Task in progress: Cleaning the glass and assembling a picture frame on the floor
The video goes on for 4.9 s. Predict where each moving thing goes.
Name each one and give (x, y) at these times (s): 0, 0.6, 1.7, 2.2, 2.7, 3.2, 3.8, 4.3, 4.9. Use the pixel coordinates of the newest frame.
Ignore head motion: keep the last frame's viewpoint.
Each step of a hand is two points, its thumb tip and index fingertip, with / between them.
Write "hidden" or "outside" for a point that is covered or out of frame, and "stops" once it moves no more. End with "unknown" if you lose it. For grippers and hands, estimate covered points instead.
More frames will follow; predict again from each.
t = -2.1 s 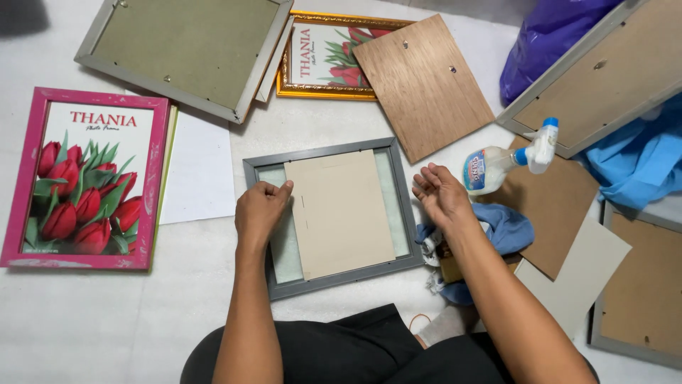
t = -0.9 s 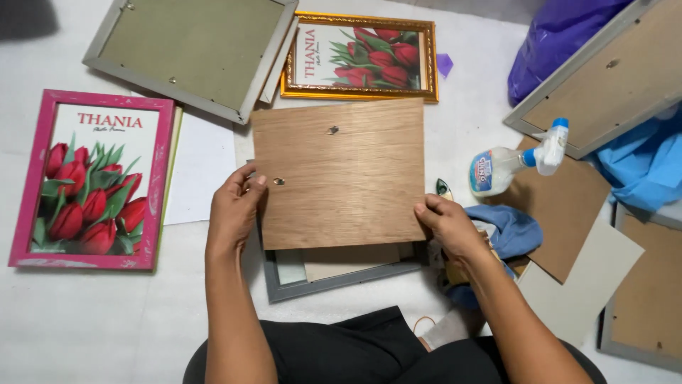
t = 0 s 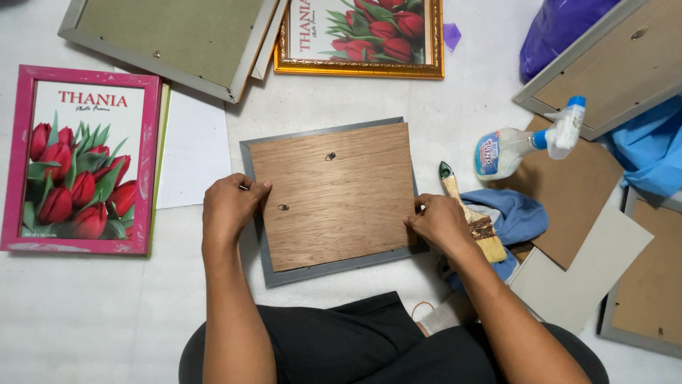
silver picture frame with gray back and tulip insert: (334, 202) (334, 202) (335, 208) (337, 211) (333, 214) (335, 216) (341, 217) (345, 216) (352, 214)
left hand: (266, 189)/(258, 197) (267, 200)/(257, 195) (273, 188)/(246, 183) (297, 198)/(249, 182) (297, 199)/(247, 182) (294, 198)/(250, 181) (293, 196)/(251, 182) (295, 191)/(252, 182) (299, 184)/(257, 171)
right hand: (412, 219)/(413, 210) (408, 220)/(415, 208) (405, 217)/(411, 185) (387, 228)/(397, 193) (395, 238)/(403, 226) (396, 255)/(404, 242) (398, 226)/(408, 218) (404, 215)/(422, 190) (406, 204)/(423, 190)

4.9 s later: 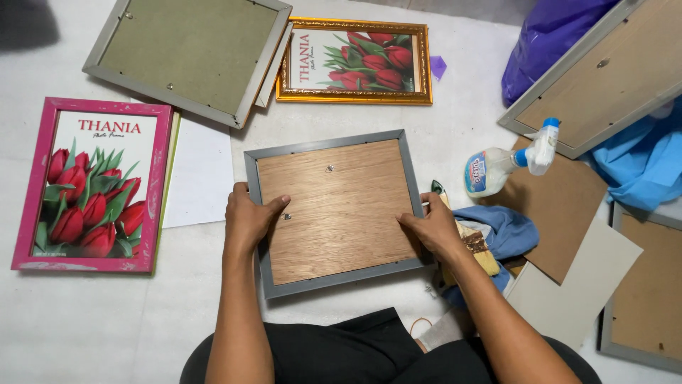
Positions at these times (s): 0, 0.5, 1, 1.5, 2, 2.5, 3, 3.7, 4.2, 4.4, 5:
wooden backing board: (337, 211) (341, 204) (344, 215) (351, 268) (365, 307) (471, 192) (422, 205) (325, 100) (238, 38) (220, 27) (225, 37)
silver picture frame with gray back and tulip insert: (337, 212) (341, 204) (343, 216) (355, 272) (365, 318) (446, 188) (401, 204) (298, 91) (213, 28) (196, 17) (205, 30)
left hand: (294, 202)/(255, 191) (263, 176)/(255, 185) (272, 178)/(271, 186) (300, 186)/(298, 182) (312, 207)/(328, 194) (251, 187)/(326, 212) (300, 200)/(312, 195) (320, 176)/(312, 180) (325, 190)/(316, 182) stops
right hand: (396, 219)/(412, 206) (414, 202)/(427, 174) (459, 238)/(433, 195) (434, 340)/(388, 312) outside/(392, 341) (590, 174)/(579, 171) (519, 236)/(493, 215) (390, 130)/(381, 113) (280, 54)/(282, 51) (261, 45)/(263, 40) (269, 63)/(273, 55)

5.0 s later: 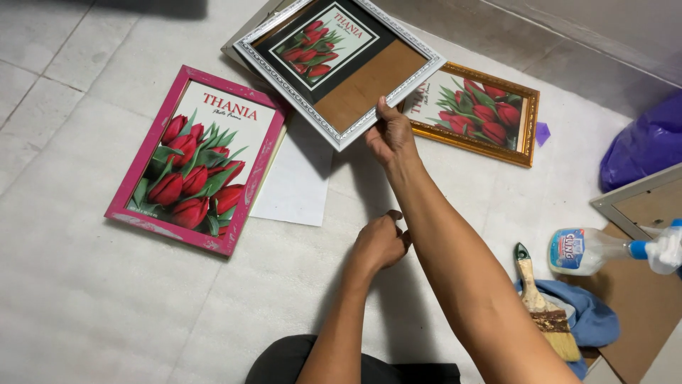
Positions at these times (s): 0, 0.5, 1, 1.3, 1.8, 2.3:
wooden backing board: (353, 69) (358, 74) (353, 80) (354, 80) (357, 86) (357, 86)
silver picture frame with gray back and tulip insert: (339, 60) (344, 65) (339, 70) (340, 68) (344, 75) (344, 75)
right hand: (383, 101)/(385, 95) (391, 101)/(391, 104) (382, 106)/(379, 110) (379, 108)/(379, 114) (257, 197)/(267, 211) (227, 224)/(251, 232)

